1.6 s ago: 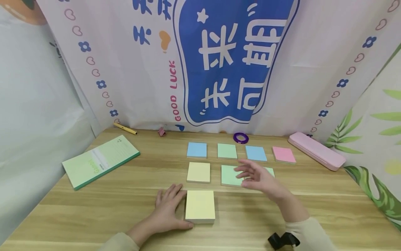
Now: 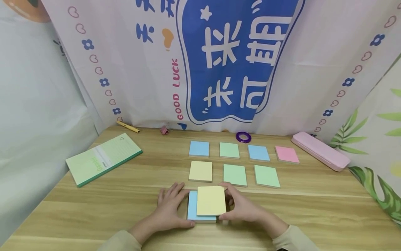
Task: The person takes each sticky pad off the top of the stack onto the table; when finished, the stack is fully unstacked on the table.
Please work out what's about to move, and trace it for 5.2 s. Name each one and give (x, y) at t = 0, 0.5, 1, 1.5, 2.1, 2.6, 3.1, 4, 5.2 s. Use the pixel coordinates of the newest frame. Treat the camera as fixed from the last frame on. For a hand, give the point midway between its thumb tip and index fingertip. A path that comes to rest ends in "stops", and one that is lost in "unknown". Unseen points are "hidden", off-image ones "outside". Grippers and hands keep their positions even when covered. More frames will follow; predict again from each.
yellow sticky pad: (211, 201) (234, 183) (279, 164) (299, 175) (296, 177) stops
blue sticky pad: (193, 207) (193, 207) (193, 207) (193, 207) (193, 207) (193, 207) (193, 207) (193, 207) (224, 204)
right hand: (212, 199) (236, 182) (282, 164) (303, 174) (301, 177) (307, 175) (278, 163) (212, 196) (225, 201)

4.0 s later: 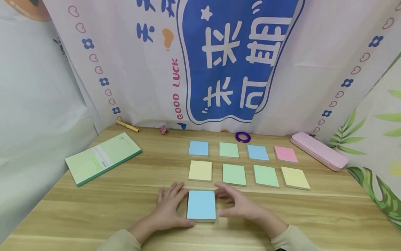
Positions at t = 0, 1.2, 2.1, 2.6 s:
blue sticky pad: (201, 205) (223, 203) (248, 205) (248, 206)
right hand: (211, 195) (224, 201) (250, 204) (241, 194)

